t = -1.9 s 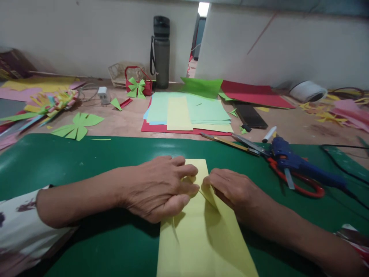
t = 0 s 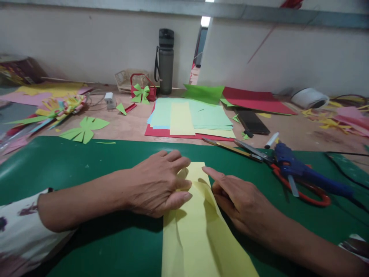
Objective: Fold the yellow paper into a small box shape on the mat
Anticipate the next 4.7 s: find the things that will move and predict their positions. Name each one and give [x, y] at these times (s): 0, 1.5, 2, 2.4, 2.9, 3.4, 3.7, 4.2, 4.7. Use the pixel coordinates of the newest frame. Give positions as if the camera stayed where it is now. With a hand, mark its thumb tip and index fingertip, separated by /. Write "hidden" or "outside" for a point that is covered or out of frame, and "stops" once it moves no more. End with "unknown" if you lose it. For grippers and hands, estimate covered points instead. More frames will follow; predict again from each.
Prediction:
left hand: [189, 198]/[181, 193] [177, 194]/[194, 192] [175, 185]/[188, 193] [185, 184]/[185, 197] [179, 186]/[184, 193] [179, 184]/[183, 185] [179, 185]/[183, 188] [169, 191]/[181, 201] [168, 187]/[182, 198]
right hand: [216, 192]/[203, 169] [216, 199]/[199, 193] [210, 193]/[199, 197] [204, 188]/[205, 200] [202, 188]/[200, 193] [203, 191]/[190, 193] [209, 190]/[190, 190] [211, 182]/[193, 185] [205, 173]/[193, 172]

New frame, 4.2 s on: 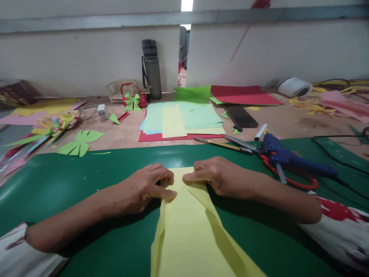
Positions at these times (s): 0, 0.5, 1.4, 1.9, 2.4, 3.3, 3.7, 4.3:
creased yellow paper sheet: [189, 225] [191, 227] [184, 219] [180, 204] [188, 209] stops
left hand: [164, 192]/[176, 200] [162, 188]/[176, 198] [175, 185]/[162, 142] [179, 170]/[181, 160] [182, 169]/[183, 162] [185, 170]/[187, 157] [186, 169]/[186, 160] [188, 172]/[187, 163]
right hand: [203, 178]/[186, 183] [197, 170]/[186, 171] [197, 160]/[198, 164] [184, 177]/[193, 131] [189, 171]/[182, 167] [194, 174]/[179, 166] [195, 172]/[185, 156] [196, 173]/[181, 160]

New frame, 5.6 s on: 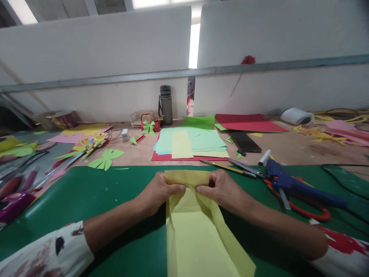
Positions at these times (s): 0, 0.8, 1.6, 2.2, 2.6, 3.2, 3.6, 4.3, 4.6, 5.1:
creased yellow paper sheet: [197, 225] [196, 224] [197, 231] [201, 233] [201, 235] [198, 235] [197, 235] [200, 237] stops
left hand: [190, 190]/[193, 177] [186, 181]/[189, 188] [189, 198]/[195, 188] [192, 197]/[197, 186] [195, 197]/[198, 183] [196, 199]/[198, 186] [194, 199]/[200, 187] [194, 202]/[200, 190] [189, 208]/[198, 194] [188, 208]/[199, 195]
right hand: [198, 190]/[194, 193] [198, 191]/[190, 189] [201, 200]/[196, 202] [194, 196]/[193, 187] [190, 196]/[191, 164] [191, 196]/[189, 165] [192, 195]/[189, 165] [195, 197]/[187, 166] [196, 200]/[188, 170] [200, 203]/[200, 204]

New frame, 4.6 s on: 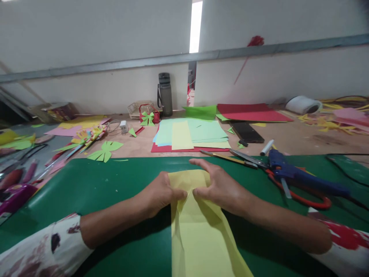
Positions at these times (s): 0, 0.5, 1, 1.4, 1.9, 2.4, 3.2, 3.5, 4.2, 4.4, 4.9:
creased yellow paper sheet: [200, 227] [200, 227] [202, 220] [198, 222] [202, 222] [204, 226] [206, 237] [201, 243] [195, 245] stops
left hand: [189, 198]/[198, 184] [189, 198]/[199, 185] [189, 191]/[197, 182] [185, 190]/[192, 185] [184, 192]/[189, 186] [186, 190]/[188, 186] [192, 203]/[191, 201] [189, 206]/[195, 208] [185, 208]/[198, 211] [186, 208]/[196, 211] [191, 206]/[196, 204]
right hand: [197, 190]/[188, 161] [200, 193]/[200, 194] [197, 189]/[193, 186] [200, 191]/[196, 193] [205, 188]/[205, 186] [204, 188]/[209, 188] [223, 201]/[204, 203] [205, 207]/[212, 211] [195, 203]/[202, 206] stops

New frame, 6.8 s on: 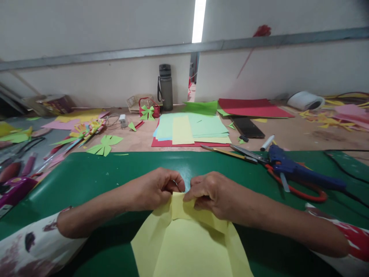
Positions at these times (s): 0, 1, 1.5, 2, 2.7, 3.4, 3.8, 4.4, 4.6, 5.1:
creased yellow paper sheet: [190, 240] [196, 252] [201, 253] [202, 238] [197, 210] [199, 219] [200, 209] [203, 198] [202, 183] [205, 177]
left hand: [169, 200]/[185, 198] [171, 208]/[185, 218] [169, 211]/[189, 218] [171, 190]/[186, 196] [177, 173]/[187, 178] [189, 180]/[194, 186] [187, 172]/[186, 177] [197, 167]/[213, 149] [198, 158]/[210, 154] [198, 165]/[210, 158]
right hand: [199, 203]/[188, 211] [204, 211]/[199, 217] [199, 207]/[197, 218] [200, 186]/[200, 194] [207, 175]/[203, 183] [200, 177]/[198, 184] [203, 170]/[206, 178] [203, 160]/[201, 163] [209, 168]/[211, 160] [221, 174]/[222, 183]

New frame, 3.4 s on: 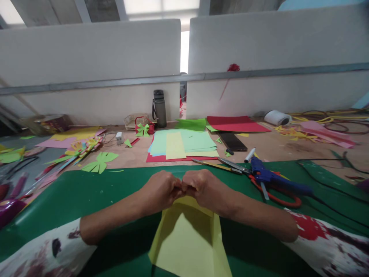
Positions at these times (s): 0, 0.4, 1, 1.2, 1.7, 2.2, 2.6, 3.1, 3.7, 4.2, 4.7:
creased yellow paper sheet: [189, 231] [190, 221] [192, 209] [190, 194] [193, 188] [193, 192] [192, 192] [189, 197] [191, 194] [196, 197] [194, 196]
left hand: [180, 193]/[185, 198] [178, 185]/[177, 190] [186, 180]/[199, 163] [186, 171]/[195, 168] [187, 177]/[196, 171] [190, 181]/[198, 173] [189, 181]/[197, 174] [181, 177]/[190, 175] [184, 174]/[196, 163] [184, 181]/[197, 164] [186, 176]/[196, 164]
right hand: [189, 189]/[187, 196] [192, 182]/[195, 190] [191, 173]/[189, 176] [196, 180]/[197, 172] [206, 185]/[208, 193] [204, 192]/[203, 200] [204, 193]/[202, 201] [199, 203]/[200, 211] [211, 188]/[210, 200] [217, 181]/[214, 192] [207, 199]/[202, 199]

